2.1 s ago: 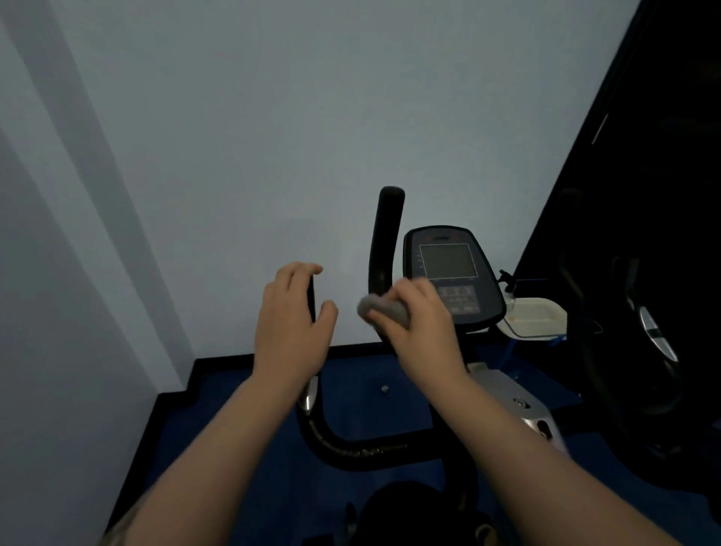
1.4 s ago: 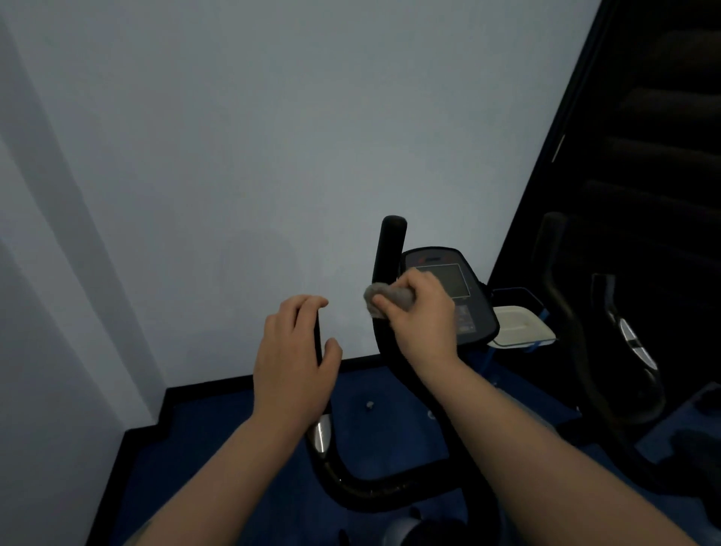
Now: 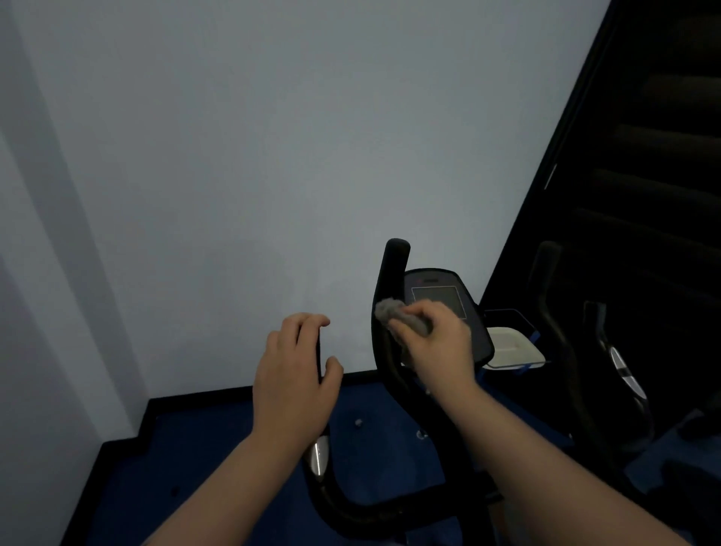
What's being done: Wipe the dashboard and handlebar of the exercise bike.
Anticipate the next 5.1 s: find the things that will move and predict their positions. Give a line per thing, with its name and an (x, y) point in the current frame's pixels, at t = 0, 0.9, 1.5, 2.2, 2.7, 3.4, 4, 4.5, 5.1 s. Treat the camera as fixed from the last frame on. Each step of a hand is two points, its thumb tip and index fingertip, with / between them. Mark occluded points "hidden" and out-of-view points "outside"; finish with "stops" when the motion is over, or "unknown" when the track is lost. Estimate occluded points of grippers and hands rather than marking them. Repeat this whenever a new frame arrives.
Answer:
gray cleaning cloth: (400, 317) (420, 419) outside (443, 435) (418, 402) outside (492, 492) (503, 476) (404, 515)
left hand: (331, 359)/(329, 323) (386, 409)/(385, 358) (455, 520)/(442, 468) (437, 513)/(441, 487) (424, 507)/(423, 482) (430, 510)/(432, 493) (432, 518)/(432, 496) (425, 515)/(437, 502) (369, 515)/(373, 472)
right hand: (391, 320)/(397, 317) (405, 424)/(409, 412) outside (436, 416)/(444, 415) (409, 384)/(417, 382) outside (491, 467)/(489, 455) (496, 459)/(491, 452) (387, 532)/(365, 506)

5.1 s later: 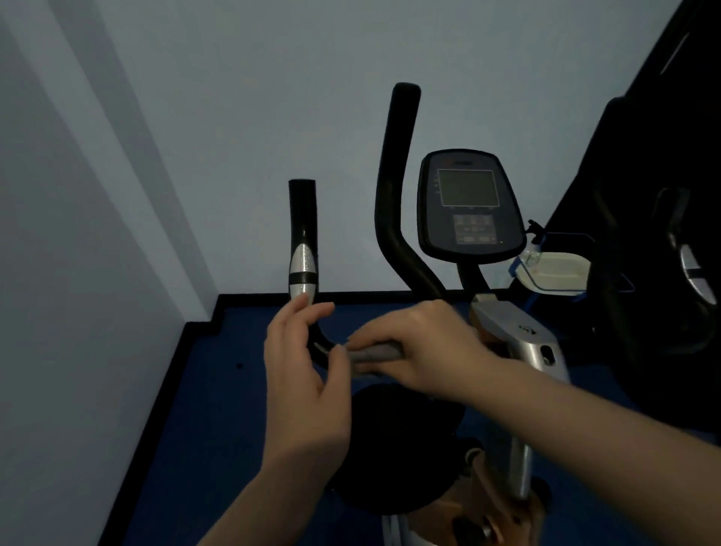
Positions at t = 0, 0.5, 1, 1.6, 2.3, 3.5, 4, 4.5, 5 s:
gray cleaning cloth: (375, 353) (322, 332) (308, 316) (310, 224) (307, 190) (286, 252) (304, 254) (344, 301) (371, 344)
left hand: (338, 345)/(341, 305) (283, 292)/(287, 261) (277, 266)/(291, 246) (269, 195)/(278, 172) (257, 179)/(276, 167) (280, 179)/(307, 173) (311, 186)/(334, 193) (324, 247)/(323, 261) (322, 252)/(316, 264)
right hand: (354, 362)/(340, 342) (303, 354)/(319, 329) (296, 316)/(303, 331) (304, 218)/(308, 221) (310, 181)/(305, 191) (279, 251)/(308, 226) (284, 243)/(321, 254) (348, 306)/(375, 303) (363, 339)/(402, 363)

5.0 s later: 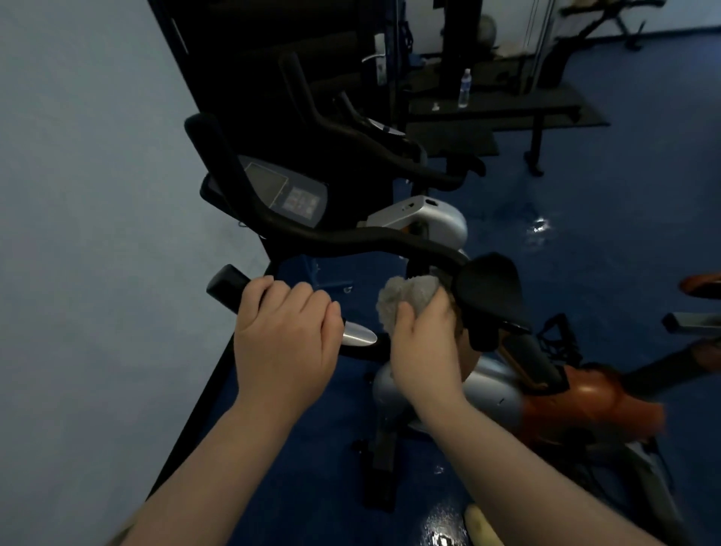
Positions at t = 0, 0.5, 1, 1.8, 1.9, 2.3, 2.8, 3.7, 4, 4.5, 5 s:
gray cleaning cloth: (404, 296) (414, 273) (391, 305) (352, 309) (374, 325) (393, 313) (408, 267) (316, 305) (206, 256) (297, 317) (565, 436)
left hand: (322, 290)/(312, 316) (320, 288)/(313, 313) (319, 286)/(313, 310) (319, 290)/(312, 310) (321, 291)/(313, 312) (322, 291)/(314, 314) (320, 287)/(313, 311) (236, 305)/(240, 260) (187, 305)/(209, 259) (265, 380)/(261, 325) (508, 440)/(523, 411)
right hand: (403, 298)/(427, 277) (421, 269)/(420, 268) (356, 308)/(345, 306) (365, 315)/(353, 306) (388, 331)/(378, 301) (387, 317)/(412, 277) (411, 268)/(425, 264) (321, 304)/(311, 294) (223, 258)/(206, 241) (314, 348)/(308, 309) (574, 454)/(571, 415)

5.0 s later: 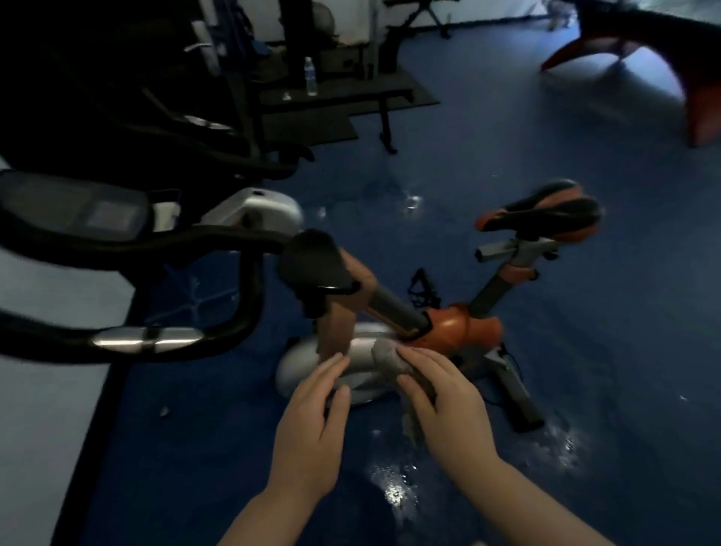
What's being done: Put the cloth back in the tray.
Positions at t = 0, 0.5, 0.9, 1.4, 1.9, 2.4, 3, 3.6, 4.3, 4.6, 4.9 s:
gray cleaning cloth: (393, 366) (693, 380) outside outside outside (652, 163) (550, 128) (481, 124) (395, 131) (360, 133) (332, 148)
left hand: (348, 385)/(357, 357) (621, 350)/(620, 331) (672, 302)/(675, 294) (711, 245)/(710, 242) (699, 213)/(694, 207) (619, 168)/(612, 166) (531, 139)/(524, 138) (481, 150)/(472, 149) (405, 147)/(396, 150) (380, 147)/(372, 148) (349, 162)/(340, 164)
right hand: (400, 377)/(395, 348) (701, 381)/(689, 360) outside outside outside (653, 157)/(640, 156) (549, 123)/(538, 125) (477, 119)/(468, 123) (390, 128)/(384, 134) (356, 129)/(351, 135) (328, 145)/(322, 152)

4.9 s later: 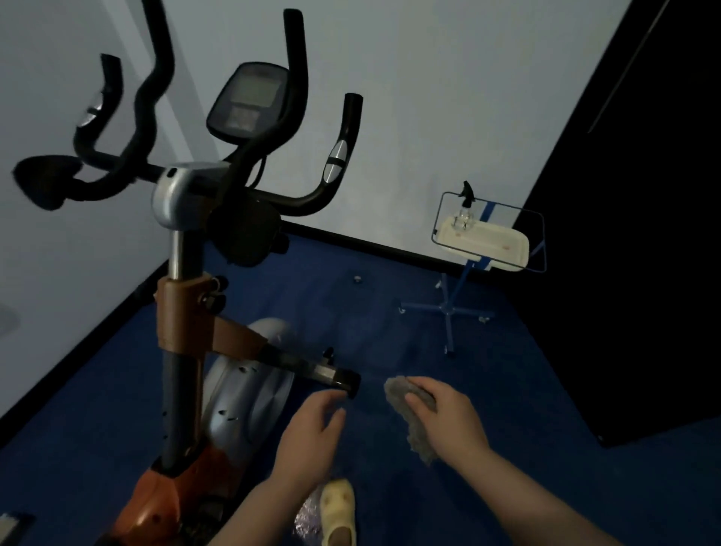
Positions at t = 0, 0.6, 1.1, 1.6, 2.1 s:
gray cleaning cloth: (408, 405) (453, 302) (530, 257) (520, 238) (491, 250)
left hand: (341, 409)/(346, 392) (409, 290)/(413, 283) (488, 237)/(490, 232) (480, 216)/(482, 216) (475, 224)/(477, 225)
right hand: (407, 392)/(402, 378) (455, 291)/(452, 286) (530, 249)/(533, 249) (523, 230)/(523, 233) (494, 248)/(496, 245)

